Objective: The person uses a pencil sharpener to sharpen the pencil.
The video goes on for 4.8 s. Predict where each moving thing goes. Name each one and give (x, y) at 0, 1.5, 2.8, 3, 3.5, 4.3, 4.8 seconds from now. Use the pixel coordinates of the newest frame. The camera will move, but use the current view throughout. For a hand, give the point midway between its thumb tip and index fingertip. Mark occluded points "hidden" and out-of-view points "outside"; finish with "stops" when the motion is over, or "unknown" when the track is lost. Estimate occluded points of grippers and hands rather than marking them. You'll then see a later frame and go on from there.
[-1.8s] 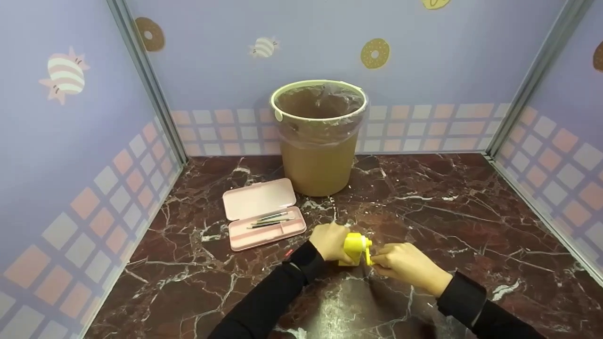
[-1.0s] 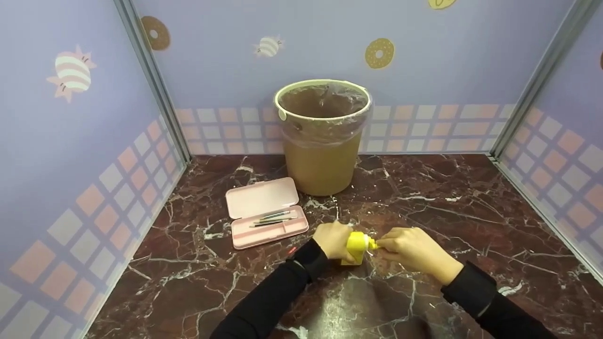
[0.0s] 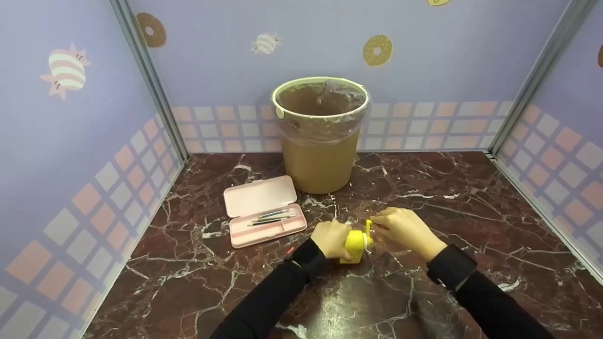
right hand: (369, 221) (368, 251) (373, 259) (376, 257) (372, 247) (369, 222) (366, 229)

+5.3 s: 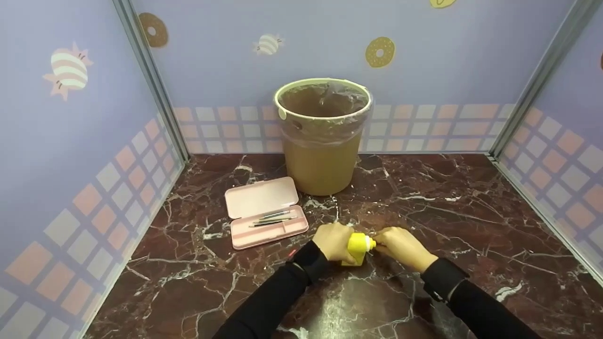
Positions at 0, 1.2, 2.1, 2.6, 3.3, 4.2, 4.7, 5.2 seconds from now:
right hand: (373, 245) (370, 262) (376, 249) (376, 234) (369, 228) (369, 253) (369, 260) (372, 262)

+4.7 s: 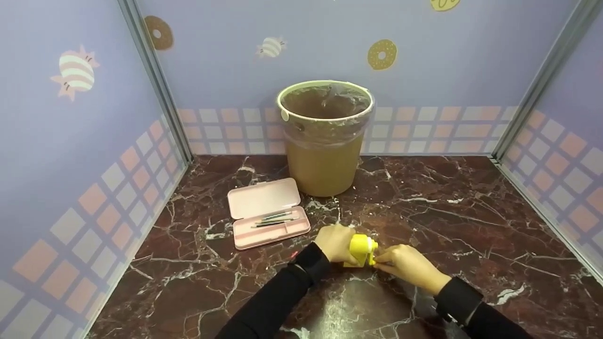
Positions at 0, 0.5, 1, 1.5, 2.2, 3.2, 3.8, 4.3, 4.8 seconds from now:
right hand: (370, 261) (373, 263) (378, 247) (375, 227) (370, 236) (372, 258) (374, 263) (377, 239) (373, 225)

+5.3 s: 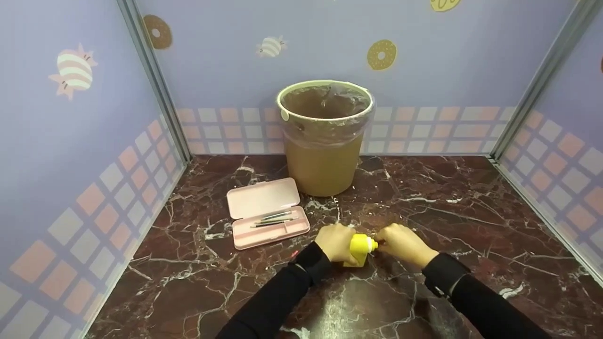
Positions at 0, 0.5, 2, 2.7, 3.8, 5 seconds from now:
yellow hand-crank pencil sharpener: (359, 250) (358, 249) (359, 249) (359, 249) (358, 249) (371, 245)
red pencil: (295, 253) (295, 253) (295, 253) (295, 253) (295, 253) (311, 250)
left hand: (349, 249) (350, 250) (349, 249) (350, 249) (350, 249) (366, 246)
right hand: (375, 244) (374, 254) (375, 228) (373, 242) (373, 254) (371, 240)

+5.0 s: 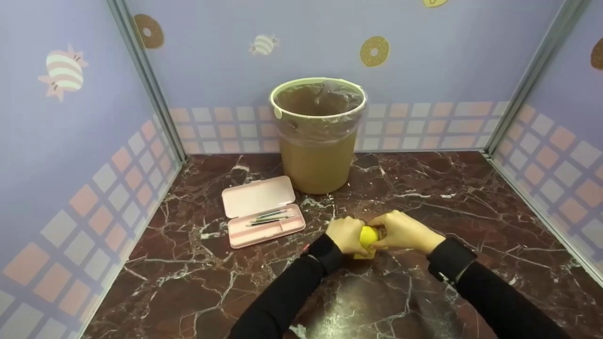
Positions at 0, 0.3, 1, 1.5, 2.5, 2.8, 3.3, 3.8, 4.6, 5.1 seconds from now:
red pencil: (306, 248) (303, 249) (333, 236) (334, 235) (333, 237) (333, 237) (331, 237) (329, 237) (313, 237) (318, 235)
left hand: (361, 242) (364, 232) (334, 233) (333, 234) (330, 234) (329, 235) (325, 236) (324, 236) (306, 235) (310, 235)

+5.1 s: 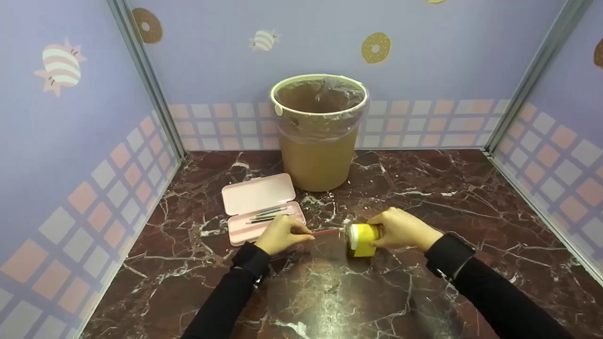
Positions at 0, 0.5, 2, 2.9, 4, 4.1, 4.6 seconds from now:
red pencil: (318, 233) (331, 227) (349, 217) (345, 215) (338, 218) (338, 218) (333, 220)
left hand: (310, 233) (325, 228) (344, 219) (336, 216) (330, 216) (328, 216) (319, 219)
right hand: (368, 236) (367, 235) (353, 211) (345, 209) (348, 212) stops

